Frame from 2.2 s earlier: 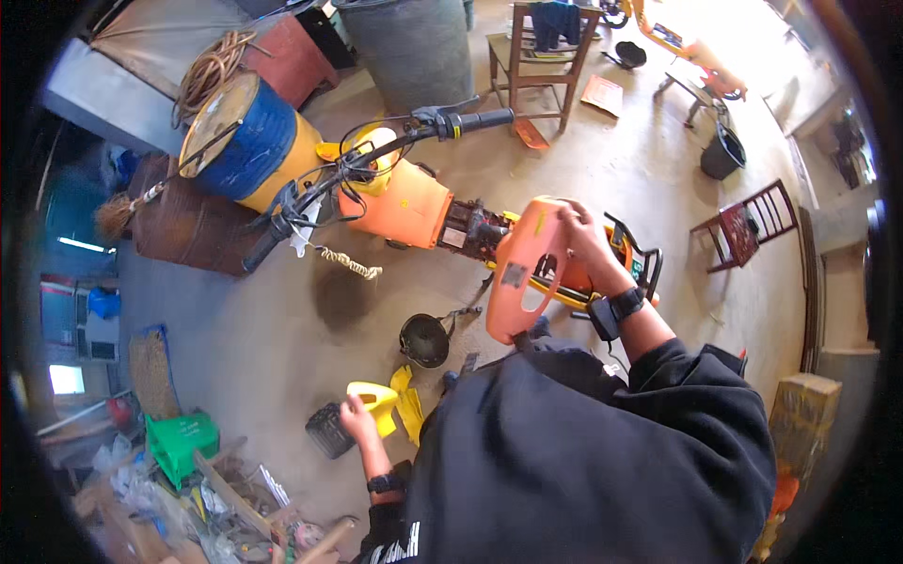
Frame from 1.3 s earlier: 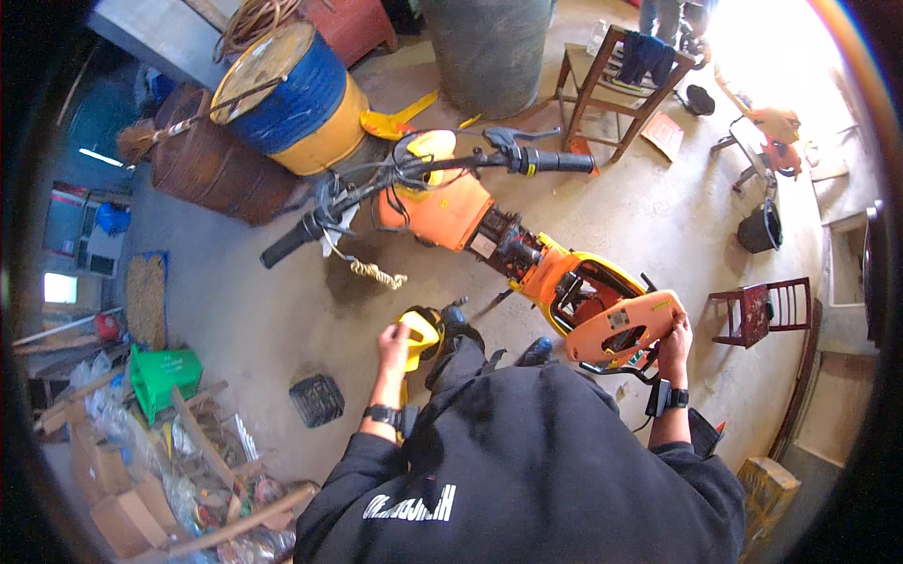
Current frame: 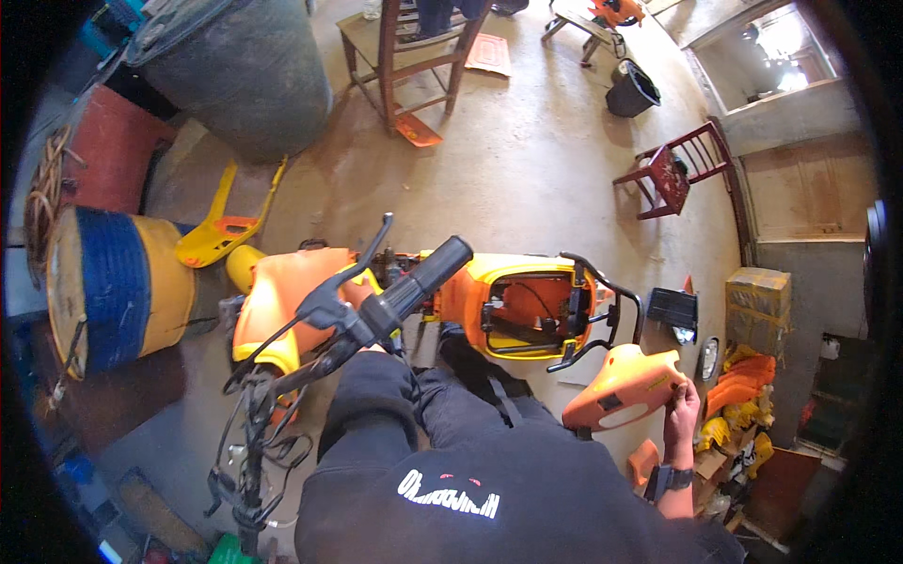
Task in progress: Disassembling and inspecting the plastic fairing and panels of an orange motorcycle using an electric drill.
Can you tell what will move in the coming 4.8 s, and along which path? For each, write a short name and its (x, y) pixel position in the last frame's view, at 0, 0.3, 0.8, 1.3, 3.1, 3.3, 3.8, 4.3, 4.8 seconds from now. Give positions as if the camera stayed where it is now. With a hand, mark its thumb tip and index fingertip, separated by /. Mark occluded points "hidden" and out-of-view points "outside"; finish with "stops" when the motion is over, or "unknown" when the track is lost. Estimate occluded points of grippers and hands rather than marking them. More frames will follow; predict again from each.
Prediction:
orange handlebar cover with oval opening: (624, 389) (635, 407) (616, 373) (458, 457) (465, 423) (456, 420) (505, 358) (523, 378) (503, 371)
small yellow plastic panel: (361, 286) (368, 274) (356, 319) stops
black and white oval instrument display with cable: (253, 468) (253, 468) (253, 468) (253, 468) hidden hidden hidden (235, 438) (198, 477)
left hand: (363, 286)/(361, 286) (355, 280)/(358, 280) (424, 370)/(428, 367) (432, 482)/(382, 452) (436, 497)/(420, 495) (443, 514)/(433, 502) (207, 459)/(220, 443) (232, 446)/(248, 437) (201, 478)/(197, 454)
right hand: (686, 381)/(674, 373) (689, 412)/(679, 402) (683, 374)/(665, 367) (476, 463)/(467, 450) (507, 392)/(477, 369) (507, 364)/(479, 356) (551, 347)/(520, 341) (571, 370)/(547, 358) (550, 355)/(522, 347)

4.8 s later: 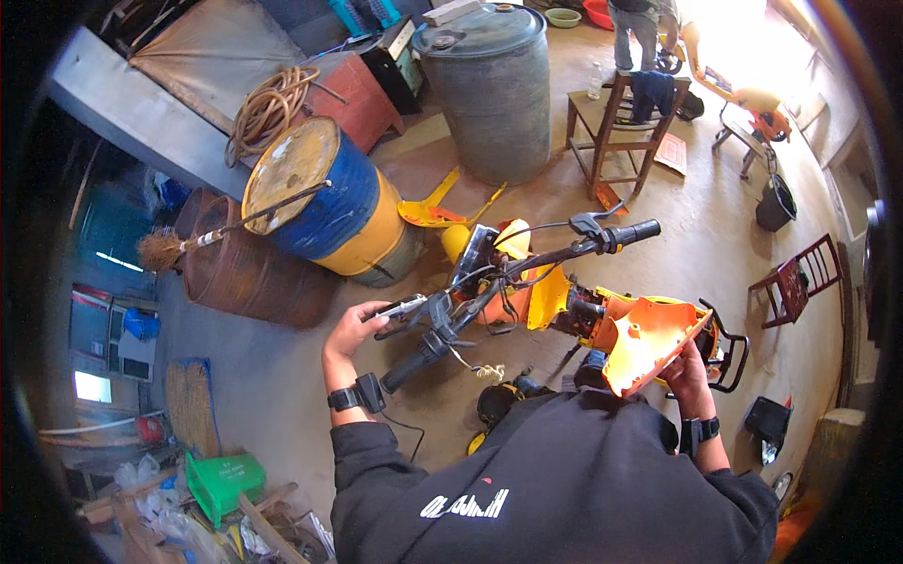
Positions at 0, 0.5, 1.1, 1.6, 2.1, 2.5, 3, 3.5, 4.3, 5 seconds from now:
orange handlebar cover with oval opening: (652, 343) (650, 340) (638, 327) (612, 321) (606, 327) (611, 327) (617, 332) (607, 352) (589, 359) (595, 346)
black and white oval instrument display with cable: (401, 307) (398, 341) (396, 349) (433, 326) (555, 327) (577, 354) (590, 357) (600, 375) (599, 379) (599, 362)
left hand: (387, 320)/(392, 307) (376, 326)/(394, 332) (387, 351)/(383, 350) (438, 359)/(411, 335) (564, 357)/(557, 342) (572, 381)/(577, 372) (575, 384)/(575, 352) (575, 397)/(588, 370) (556, 409)/(569, 389) (555, 401)/(566, 382)
right hand: (686, 333)/(668, 328) (683, 332)/(665, 332) (670, 313)/(651, 315) (641, 308)/(629, 308) (617, 325)/(610, 312) (620, 330)/(616, 319) (626, 349)/(626, 330) (626, 372)/(630, 346) (612, 380)/(605, 363) (612, 365)/(610, 346)

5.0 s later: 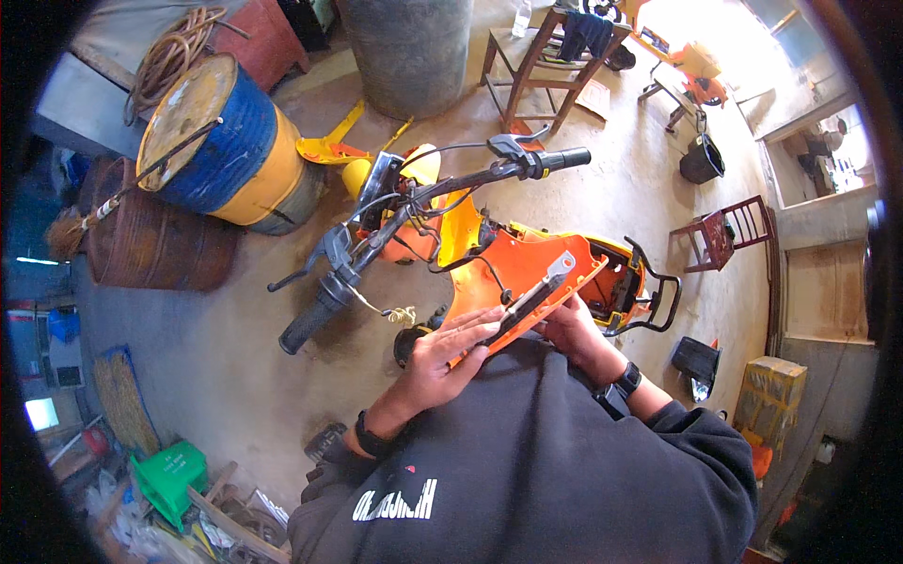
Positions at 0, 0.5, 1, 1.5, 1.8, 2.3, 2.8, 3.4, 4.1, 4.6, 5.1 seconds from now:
orange handlebar cover with oval opening: (519, 282) (524, 267) (540, 271) (533, 269) (531, 271) (532, 269) (513, 271) (528, 279) (522, 308) (537, 339) (530, 349)
black and white oval instrument display with cable: (528, 300) (561, 294) (568, 307) (563, 307) (559, 309) (556, 303) (547, 298) (552, 312) (548, 333) (558, 364) (556, 353)
left hand: (483, 348)/(495, 325) (527, 341)/(542, 321) (553, 356)/(546, 312) (568, 343)/(556, 297) (563, 336)/(550, 300) (551, 330)/(550, 290) (534, 330)/(542, 291) (545, 348)/(539, 312) (534, 370)/(525, 356) (543, 391)/(538, 378) (543, 383)/(531, 376)
right hand: (542, 303)/(536, 282) (558, 290)/(552, 285) (586, 289)/(569, 291) (583, 284)/(557, 268) (582, 284)/(552, 265) (579, 281)/(551, 266) (560, 264)/(541, 275) (566, 279)/(551, 287) (564, 293)/(552, 310) (576, 329)/(564, 336) (596, 325)/(602, 280)

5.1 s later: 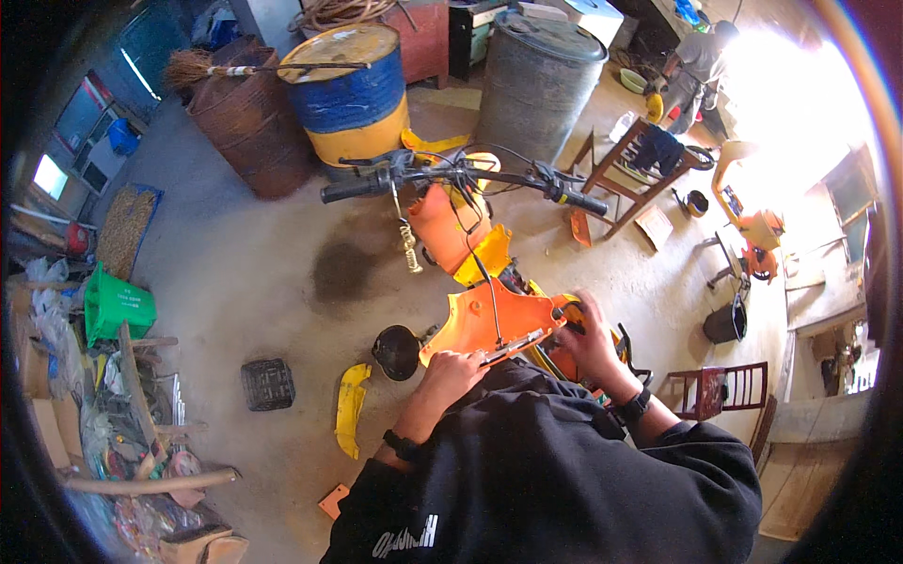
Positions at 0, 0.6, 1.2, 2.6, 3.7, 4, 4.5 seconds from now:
orange handlebar cover with oval opening: (491, 324) (474, 309) (471, 284) (483, 288) (481, 333) (474, 328) (463, 328)
black and white oval instrument display with cable: (511, 348) (476, 336) (488, 318) (494, 328) hidden hidden hidden
left hand: (487, 370)/(479, 359) (459, 359)/(448, 344) (460, 346)/(445, 328) (457, 359)/(449, 341) (494, 352)/(464, 357) (474, 349)/(453, 358) (470, 349)/(455, 358)
right hand: (555, 328)/(575, 290) (510, 338)/(505, 321) (530, 312)/(520, 296) (535, 317)/(537, 299) (508, 361)/(510, 338) (501, 358)/(498, 333) (497, 352)/(489, 336)

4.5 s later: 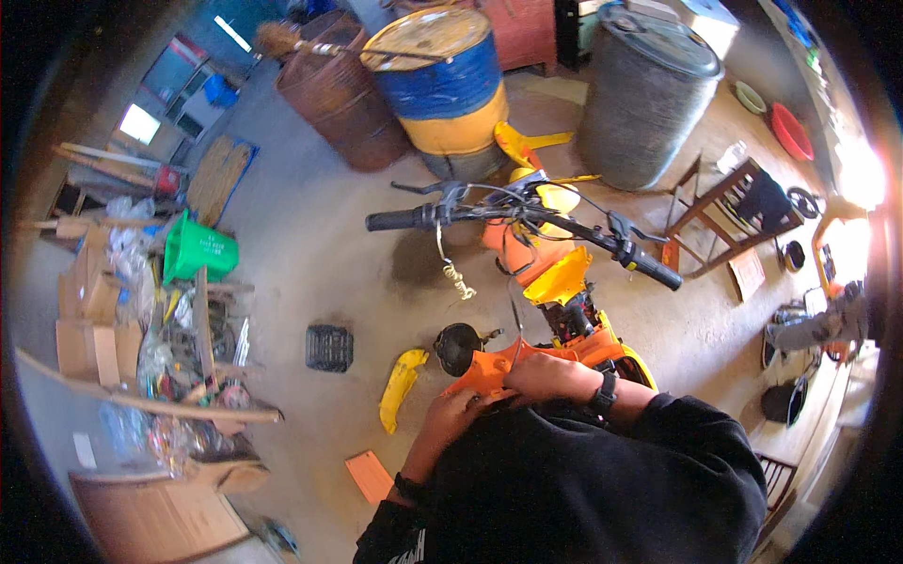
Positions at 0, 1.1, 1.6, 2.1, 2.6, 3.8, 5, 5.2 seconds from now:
orange handlebar cover with oval opening: (491, 374) (514, 368) (581, 359) (547, 382) (471, 406) (559, 388) (513, 352) (498, 337)
black and white oval instrument display with cable: hidden (522, 375) (587, 377) (549, 403) (491, 436) (543, 406) (477, 362) (470, 353)
black bucket with screws: (459, 348) (459, 348) (482, 358) (461, 375) (501, 375) (619, 406) stops
left hand: (488, 399)/(474, 400) (456, 407)/(457, 411) (470, 376)/(462, 375) (449, 395)/(456, 398) (448, 404)/(448, 402) (512, 423)/(515, 413) (477, 347)/(483, 342) (465, 334)/(472, 329)
right hand: (515, 406)/(516, 387) (523, 385)/(544, 373) (582, 386)/(589, 370) (563, 414)/(570, 399) (507, 454)/(528, 438) (563, 444)/(583, 438) (487, 416)/(491, 396) (633, 406)/(629, 397)

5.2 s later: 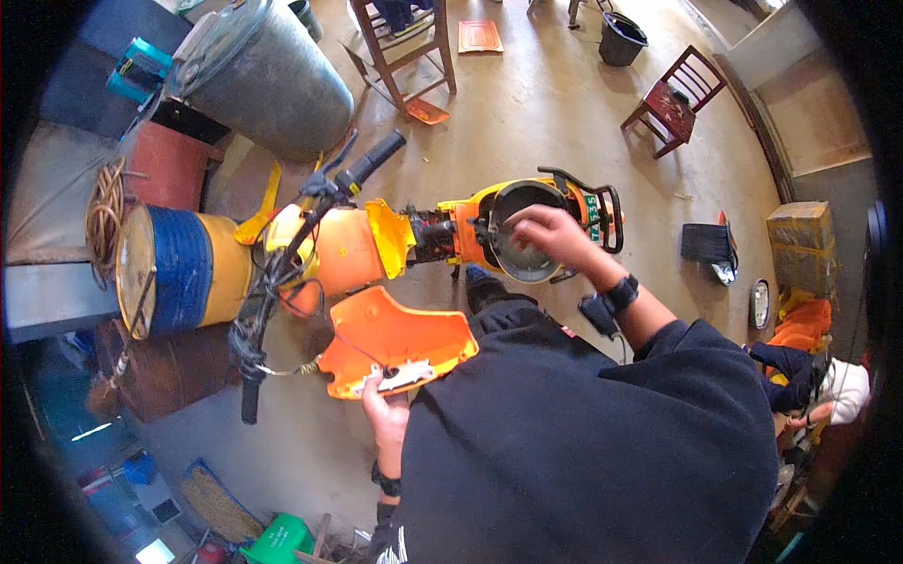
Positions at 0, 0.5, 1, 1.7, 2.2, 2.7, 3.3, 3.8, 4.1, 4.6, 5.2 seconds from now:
orange handlebar cover with oval opening: (395, 343) (380, 356) (390, 360) (387, 340) (375, 331) (382, 342) (380, 338) (370, 333) stops
black and white oval instrument display with cable: (401, 376) (391, 386) (405, 390) (405, 368) (396, 360) (401, 366) (396, 366) (391, 362) (390, 359) (397, 356) (390, 359)
left hand: (378, 375)/(378, 365) (366, 386)/(370, 378) (379, 393)/(374, 387) (382, 372)/(383, 365) (371, 358)/(372, 354) stops
right hand: (520, 227)/(510, 227) (530, 235)/(535, 229) (525, 228)/(529, 231) (534, 205)/(535, 213) (427, 328)/(423, 322) (422, 371)/(419, 365) (426, 376)/(418, 371) (417, 363)/(420, 355) (423, 363)/(420, 355) (431, 364)/(430, 357) (427, 353)/(430, 347)

